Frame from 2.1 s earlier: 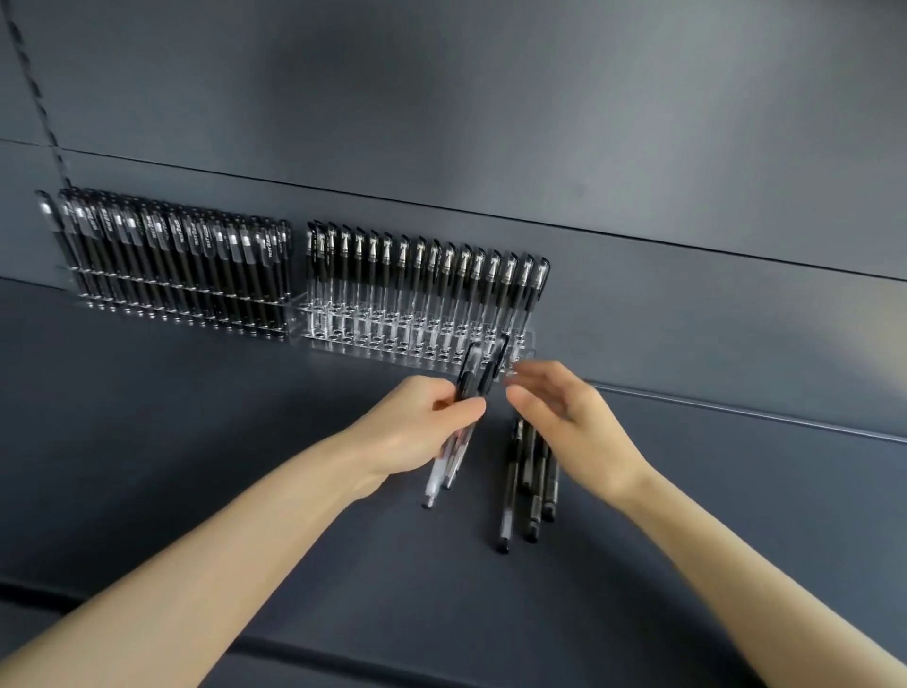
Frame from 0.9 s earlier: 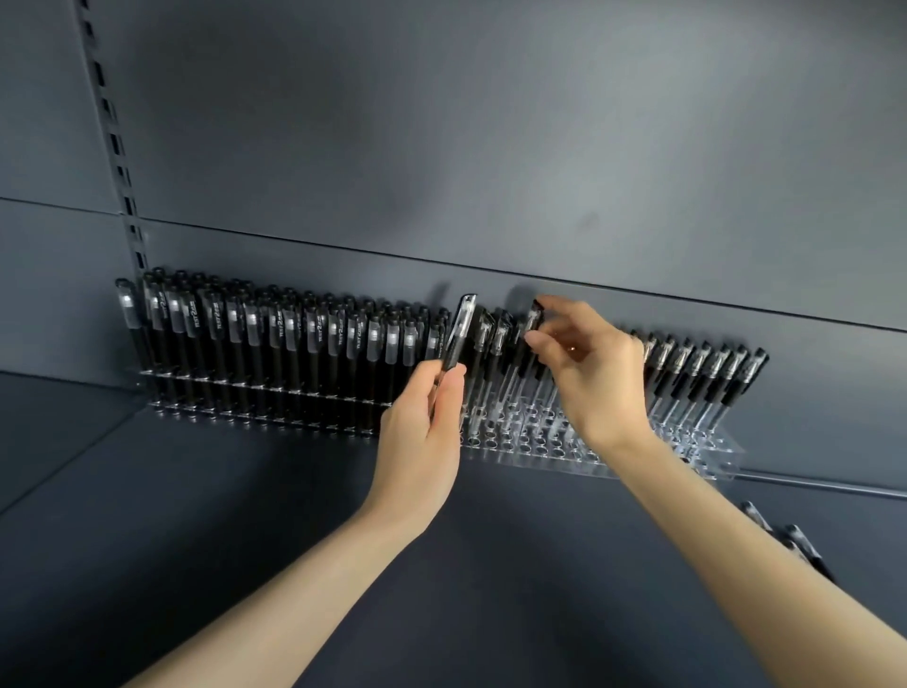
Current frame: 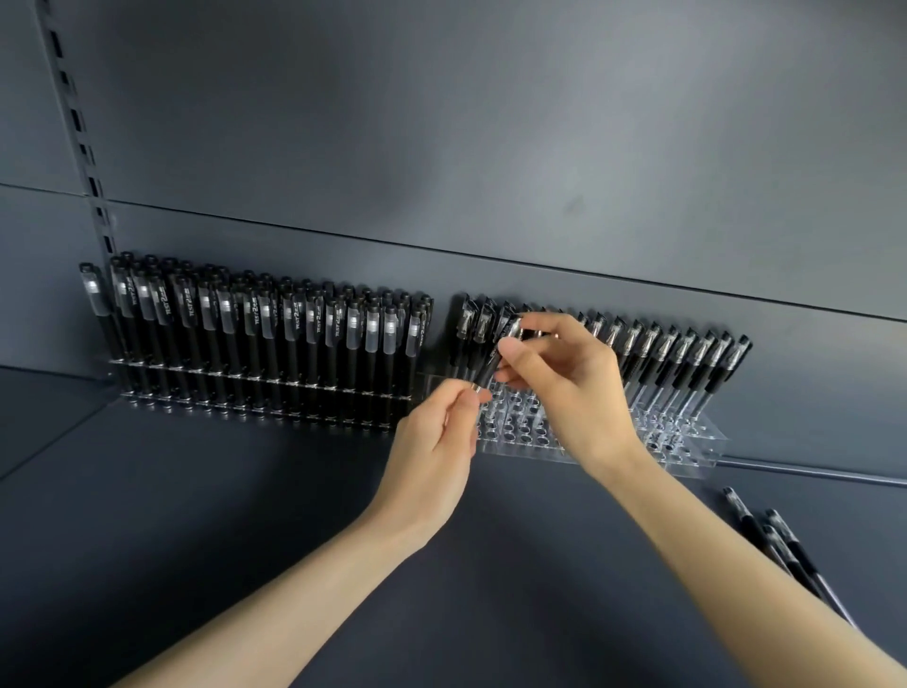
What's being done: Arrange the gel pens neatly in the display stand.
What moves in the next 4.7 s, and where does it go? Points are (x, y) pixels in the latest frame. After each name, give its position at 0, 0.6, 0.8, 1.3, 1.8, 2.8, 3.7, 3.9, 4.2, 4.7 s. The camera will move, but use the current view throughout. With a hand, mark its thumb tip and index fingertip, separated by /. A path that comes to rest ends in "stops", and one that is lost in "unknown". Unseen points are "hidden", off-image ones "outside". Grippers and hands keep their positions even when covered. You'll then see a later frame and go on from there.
black-capped clear gel pen: (488, 372) (537, 333) (524, 346) (510, 365) stops
black-capped clear gel pen: hidden hidden hidden hidden hidden (719, 541) (598, 375) (566, 336) (556, 337) (541, 363)
black-capped clear gel pen: hidden hidden hidden hidden hidden (680, 595) (504, 403) (475, 367) (477, 365) (483, 364)
left hand: (470, 386)/(491, 410) (487, 445)/(480, 411) (485, 449)/(475, 411) (487, 454)/(470, 417) (608, 487)/(589, 455) (805, 578)/(798, 612) (569, 409)/(561, 426) (503, 361)/(493, 405) (491, 366)/(505, 387) (492, 377)/(499, 384)
right hand: (504, 340)/(511, 324) (557, 293)/(576, 258) (541, 306)/(554, 270) (530, 339)/(525, 308) (641, 403)/(630, 400) (810, 574)/(763, 529) (628, 343)/(653, 304) (583, 311)/(624, 266) (564, 309)/(594, 265) (539, 343)/(547, 313)

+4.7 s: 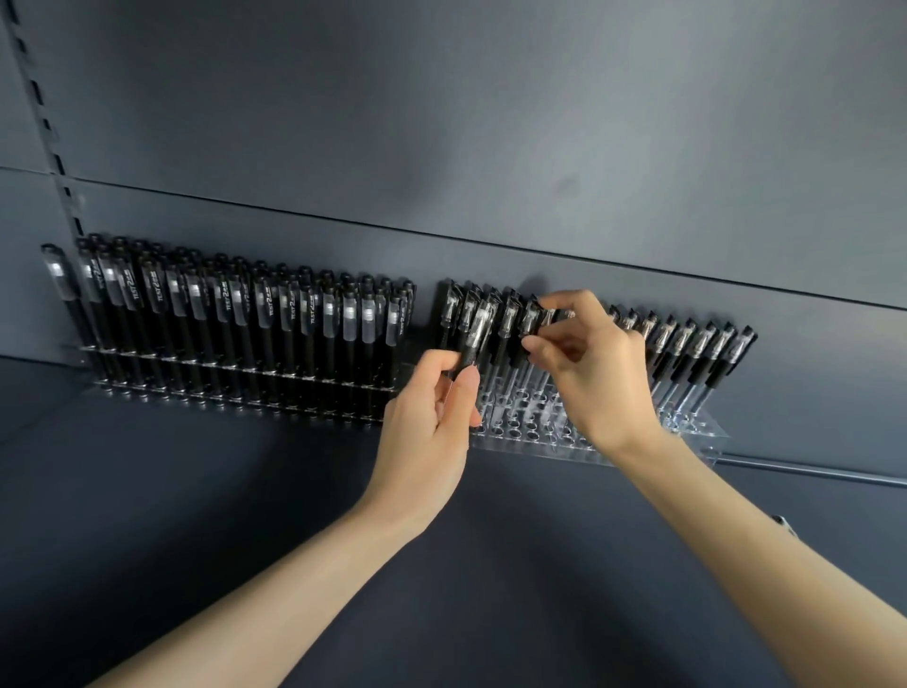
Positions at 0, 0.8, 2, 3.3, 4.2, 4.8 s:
black-capped clear gel pen: (531, 355) (511, 361) stops
black-capped clear gel pen: (469, 355) (577, 329) (528, 366) stops
black-capped clear gel pen: hidden hidden hidden (805, 486) (582, 328) (570, 366)
black-capped clear gel pen: hidden hidden hidden (798, 500) (509, 368) (517, 378)
left hand: (474, 368)/(481, 375) (499, 436)/(496, 404) (617, 493)/(599, 468) (801, 541)/(800, 561) (502, 388)/(520, 406) (499, 395)/(527, 406)
right hand: (527, 333)/(536, 301) (600, 283)/(638, 262) (655, 401)/(645, 407) (827, 462)/(802, 405) (591, 301)/(614, 252) (579, 341)/(593, 312)

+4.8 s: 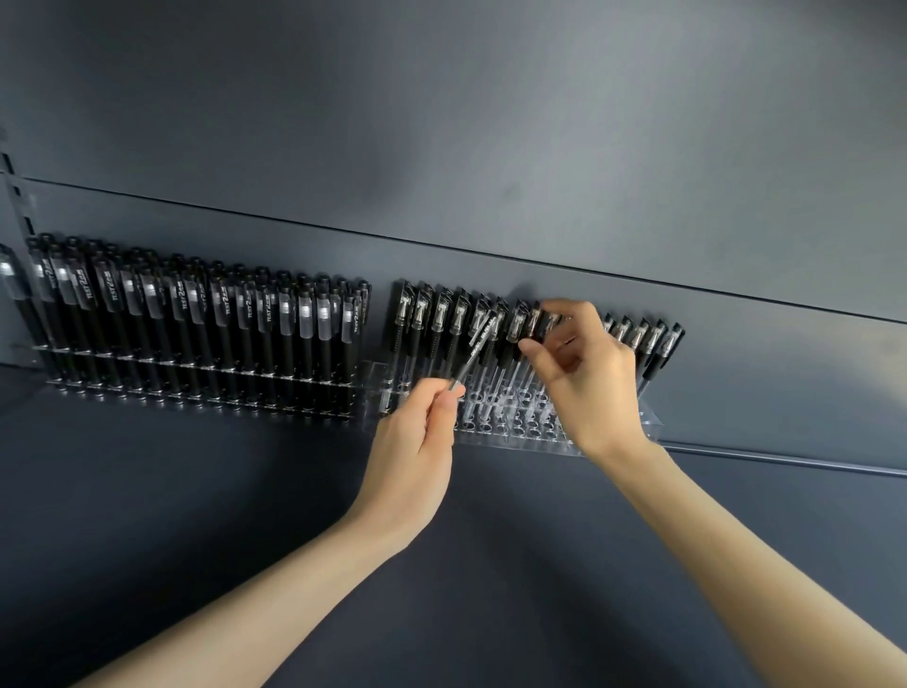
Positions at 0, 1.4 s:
black-capped clear gel pen: (463, 372) (523, 354)
left hand: (447, 388)/(473, 397) (472, 449)/(456, 407)
right hand: (523, 337)/(535, 310) (542, 327)/(542, 296)

